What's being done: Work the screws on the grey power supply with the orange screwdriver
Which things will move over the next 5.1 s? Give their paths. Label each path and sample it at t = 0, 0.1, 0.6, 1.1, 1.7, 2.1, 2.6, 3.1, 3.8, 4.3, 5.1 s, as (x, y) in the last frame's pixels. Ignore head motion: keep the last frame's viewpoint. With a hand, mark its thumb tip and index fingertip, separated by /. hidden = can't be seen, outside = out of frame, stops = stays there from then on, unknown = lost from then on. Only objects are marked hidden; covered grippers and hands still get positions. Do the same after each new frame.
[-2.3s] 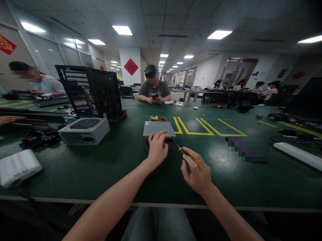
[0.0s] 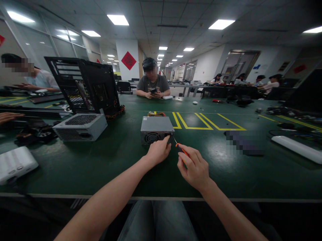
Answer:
left hand: (162, 149)/(161, 141) (161, 150)/(160, 140) (160, 150)/(161, 140) (159, 150)/(161, 140) (159, 150)/(161, 140) (159, 150)/(160, 140) (159, 150)/(160, 140) (159, 151)/(160, 141) (160, 148)/(163, 141) (160, 145)/(161, 132) (159, 139)/(159, 132)

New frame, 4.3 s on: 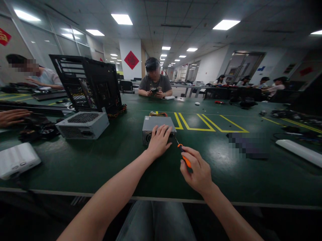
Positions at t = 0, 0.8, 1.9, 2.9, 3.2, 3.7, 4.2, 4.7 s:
left hand: (161, 145)/(163, 132) (161, 139)/(161, 132) stops

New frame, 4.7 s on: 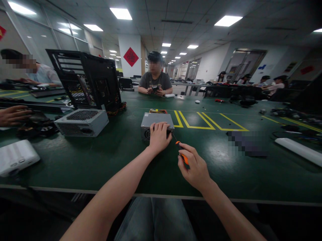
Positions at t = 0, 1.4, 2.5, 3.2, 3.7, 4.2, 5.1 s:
right hand: (172, 163)/(170, 156) (171, 163)/(169, 157) (170, 164)/(166, 157) (171, 163)/(167, 157) (169, 164)/(166, 156) (166, 167)/(164, 157) (165, 167)/(162, 158)

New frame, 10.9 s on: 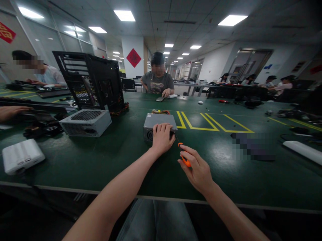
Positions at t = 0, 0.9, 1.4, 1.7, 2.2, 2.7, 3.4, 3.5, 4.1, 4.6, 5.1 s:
orange and black screwdriver: (183, 151) (181, 151) (183, 148) (181, 151) (181, 145) (185, 144) (183, 145) (182, 145) (180, 145) (181, 145) (184, 145)
right hand: (172, 166)/(170, 159) (173, 168)/(168, 158) (173, 168)/(167, 160) (171, 169)/(170, 160) (171, 154)/(170, 147) (174, 152)/(176, 149) (173, 153)/(173, 147) (172, 153)/(173, 147) (172, 154)/(173, 148) (173, 154)/(174, 147) (172, 155)/(178, 147)

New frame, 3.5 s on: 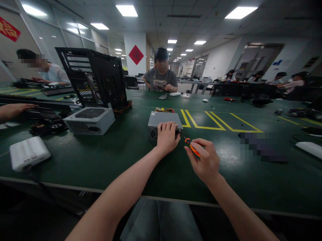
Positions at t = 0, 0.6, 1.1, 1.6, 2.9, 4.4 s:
orange and black screwdriver: (191, 145) (188, 146) (190, 145) (193, 146) (193, 151) (192, 154)
right hand: (179, 153)/(180, 147) (179, 154)/(181, 148) (180, 155)/(182, 147) (179, 155)/(187, 147) (182, 159)/(183, 156) (179, 162)/(178, 158)

